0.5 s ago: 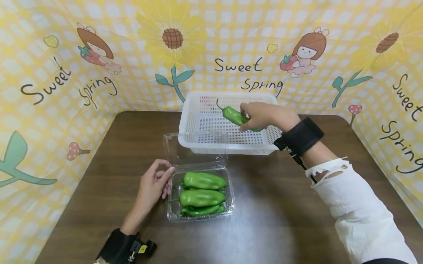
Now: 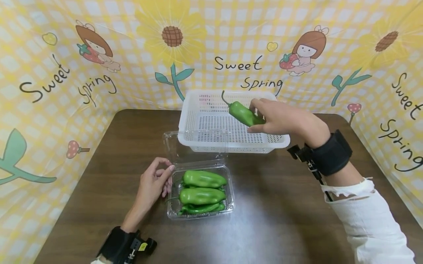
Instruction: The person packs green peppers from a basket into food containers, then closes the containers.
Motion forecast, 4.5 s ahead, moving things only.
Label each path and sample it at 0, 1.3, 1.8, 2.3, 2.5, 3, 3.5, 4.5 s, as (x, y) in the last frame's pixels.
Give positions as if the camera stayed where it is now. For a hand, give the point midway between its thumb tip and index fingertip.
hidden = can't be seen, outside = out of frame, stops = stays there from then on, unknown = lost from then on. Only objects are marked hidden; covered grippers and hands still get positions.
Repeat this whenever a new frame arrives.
green pepper: (245, 115) (206, 180) (202, 185) (201, 184) (200, 182) (200, 184) stops
right hand: (243, 123) (206, 183) (201, 189) (199, 187) (200, 186) (194, 182) (193, 182) (202, 174)

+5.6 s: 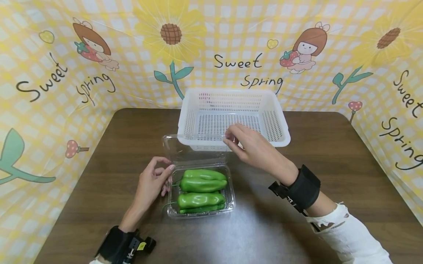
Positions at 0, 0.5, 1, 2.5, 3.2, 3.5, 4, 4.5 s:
clear plastic clamshell container: (200, 188) (200, 187) (201, 189) (204, 189) (209, 187) (210, 187) (218, 188) (232, 184)
left hand: (166, 164) (162, 165) (159, 166) (167, 196) (174, 194) (176, 192) (183, 192) (198, 188)
right hand: (220, 141) (223, 158) (226, 177) (229, 196) (230, 206) (230, 206) (238, 209) (253, 204)

